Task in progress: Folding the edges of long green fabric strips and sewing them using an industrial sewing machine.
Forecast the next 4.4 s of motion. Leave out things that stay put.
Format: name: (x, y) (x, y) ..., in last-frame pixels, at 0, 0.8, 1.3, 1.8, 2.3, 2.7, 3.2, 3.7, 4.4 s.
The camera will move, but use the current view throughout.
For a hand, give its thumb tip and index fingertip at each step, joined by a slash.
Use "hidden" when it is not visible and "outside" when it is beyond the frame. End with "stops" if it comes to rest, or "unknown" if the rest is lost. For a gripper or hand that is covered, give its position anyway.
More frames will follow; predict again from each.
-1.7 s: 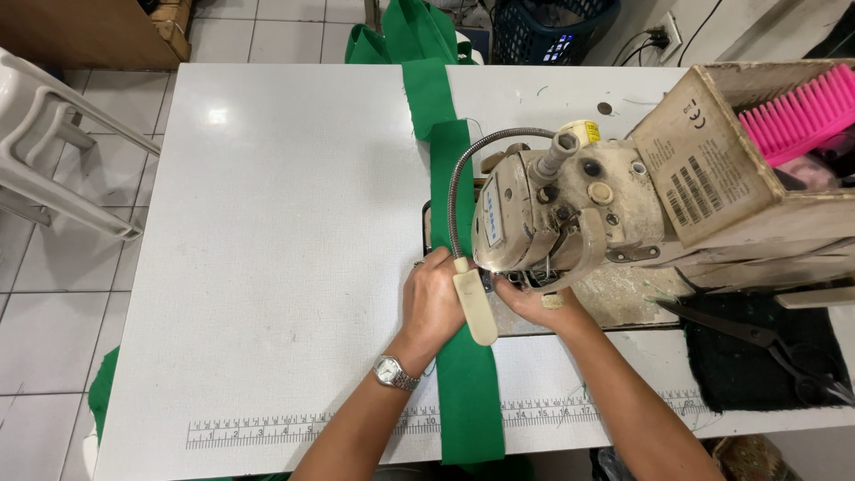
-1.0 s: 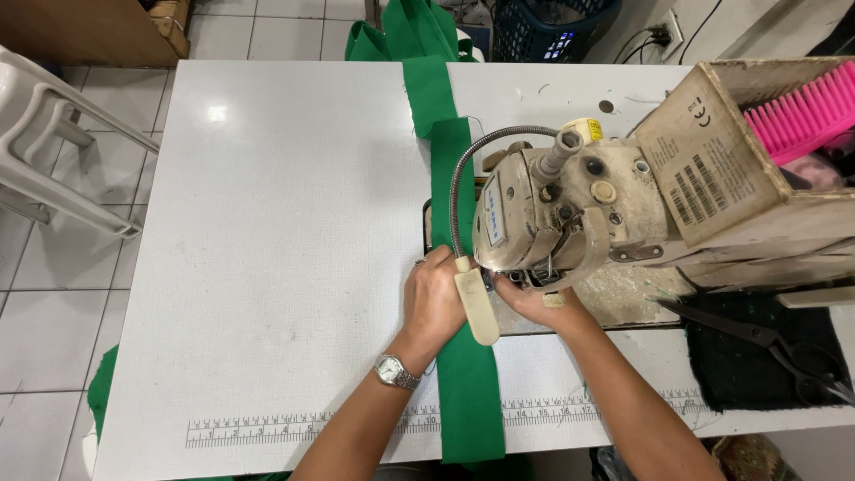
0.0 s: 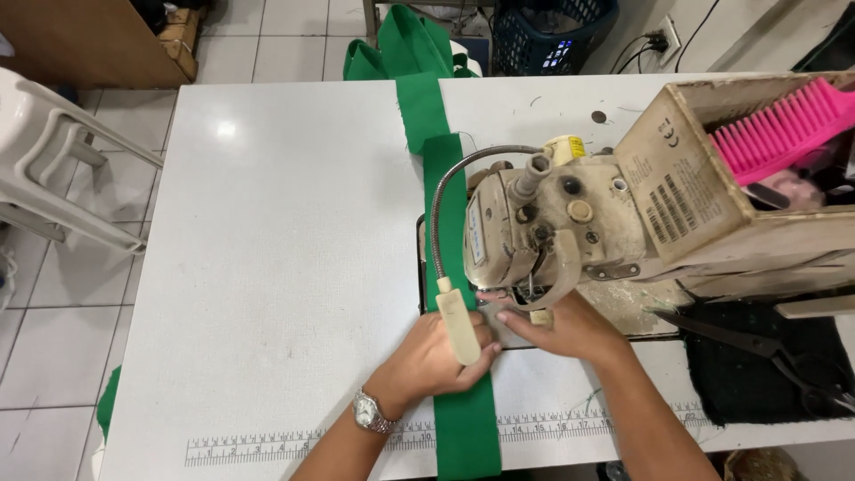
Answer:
long green fabric strip: (454, 301) (434, 345) (475, 364) (481, 392) (476, 406) (472, 403) (473, 407) (468, 388) (465, 381)
long green fabric strip: (419, 100) (419, 100) (409, 121) (416, 156) (424, 156) (431, 156) (434, 149) (430, 136) (429, 128)
left hand: (497, 346)/(480, 351) (446, 395)/(442, 388) (437, 247)/(447, 232) (459, 312)/(458, 312) (467, 314)/(490, 300) (469, 316)/(476, 308) (459, 297)/(469, 287) (448, 301)/(459, 296) (479, 317)/(477, 283)
right hand: (503, 320)/(486, 296) (467, 419)/(449, 388) (504, 445)/(483, 417) (511, 477)/(507, 461) outside outside outside (500, 473)/(499, 457) (490, 431)/(478, 405)

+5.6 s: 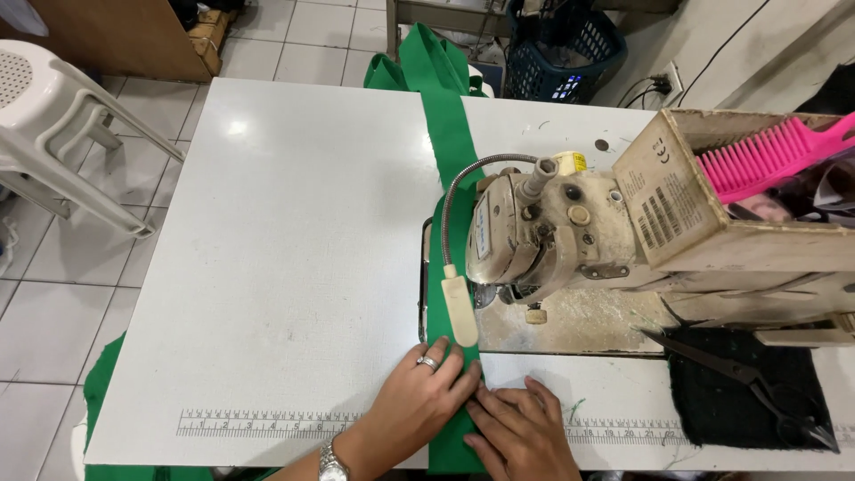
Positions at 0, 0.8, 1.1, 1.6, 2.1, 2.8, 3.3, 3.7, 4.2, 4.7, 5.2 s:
long green fabric strip: (452, 341) (455, 347) (458, 338) (457, 341) (456, 298) (459, 341) (457, 314) (450, 279) (448, 325) (458, 312) (453, 278)
left hand: (467, 384)/(475, 365) (474, 445)/(473, 450) (485, 459)/(485, 447) (488, 421)/(480, 379) (478, 344)/(472, 311) (482, 469)/(485, 469) (489, 420)/(484, 369) (474, 344)/(469, 321) (486, 448)/(474, 448) (515, 445)/(499, 394) (484, 341)/(466, 329)
right hand: (467, 434)/(468, 406) (520, 354)/(494, 333) (492, 373)/(469, 364) (478, 415)/(481, 406) (473, 331)/(478, 336) (484, 432)/(466, 411) (482, 422)/(476, 406) (473, 352)/(468, 341) (484, 329)/(469, 315) (489, 433)/(484, 411) (477, 350)/(472, 340)

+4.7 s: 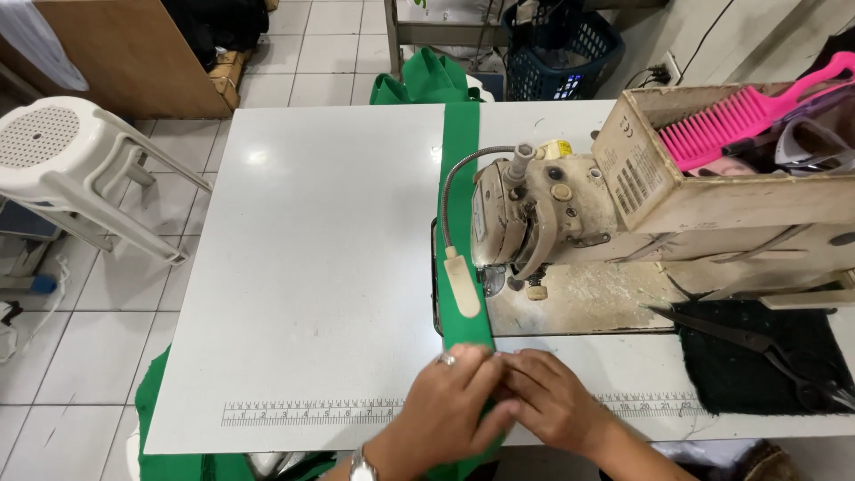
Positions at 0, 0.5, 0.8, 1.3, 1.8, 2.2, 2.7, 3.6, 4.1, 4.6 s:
long green fabric strip: (462, 294) (460, 268) (468, 275) (465, 309) (462, 294) (459, 278) (461, 319) (459, 305) (455, 243) (450, 222)
left hand: (520, 407)/(505, 365) (491, 322)/(475, 315) (470, 325)/(480, 311) (493, 418)/(502, 413) (506, 382)/(495, 336) (485, 324)/(478, 301) (521, 454)/(497, 427) (501, 382)/(490, 341) (472, 312)/(472, 292) (491, 327)/(491, 323)
right hand: (499, 402)/(493, 384) (488, 335)/(483, 326) (493, 312)/(484, 302) (494, 372)/(476, 354) (497, 388)/(488, 373) (485, 331)/(482, 328) (489, 307)/(480, 298) (492, 389)/(490, 381) (490, 322)/(484, 319) (494, 311)/(479, 307)

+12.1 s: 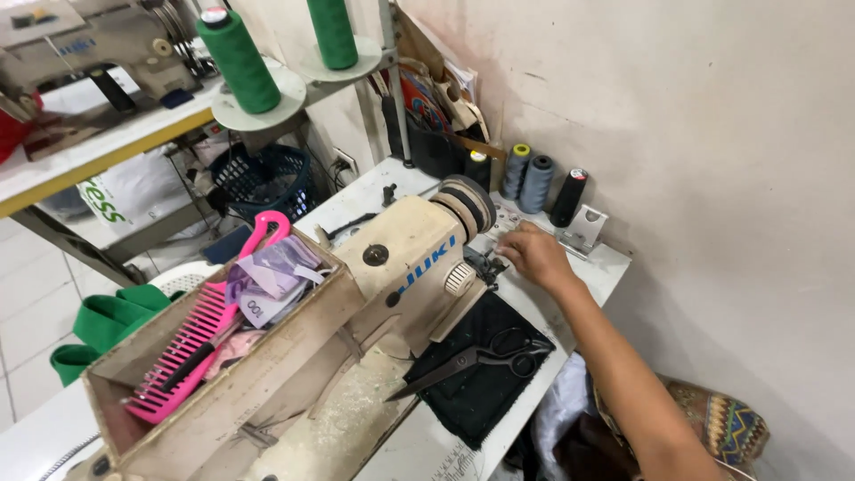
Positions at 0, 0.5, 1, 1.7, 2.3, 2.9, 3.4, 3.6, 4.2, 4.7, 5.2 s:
bobbin with green thread: (502, 244) (510, 235) hidden hidden hidden outside outside outside outside outside outside
right hand: (501, 250)/(501, 249) (515, 233)/(507, 232) (484, 354)/(482, 352) outside outside outside outside/(407, 474) outside outside outside outside

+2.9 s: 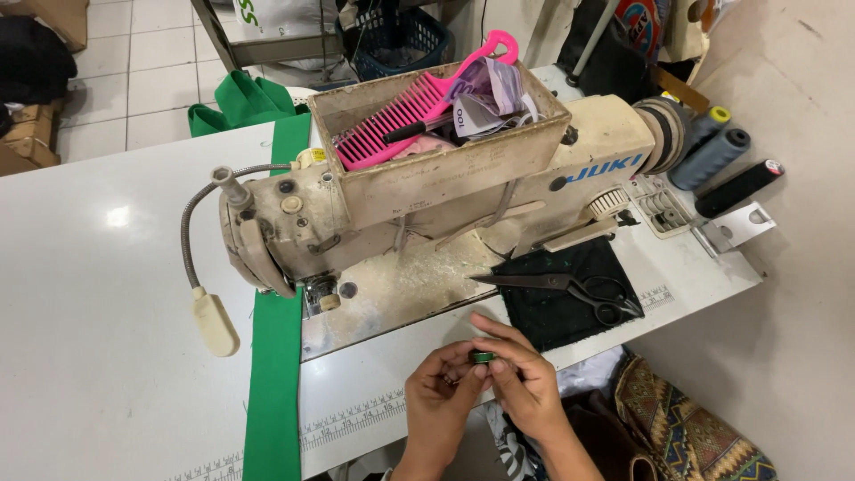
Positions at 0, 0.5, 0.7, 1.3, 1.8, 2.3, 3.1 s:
right hand: (494, 361)/(473, 342) (502, 360)/(489, 338) (497, 370)/(498, 359) (499, 365)/(496, 354) (492, 366)/(498, 364) (497, 366)/(491, 368) (622, 280)/(621, 264)

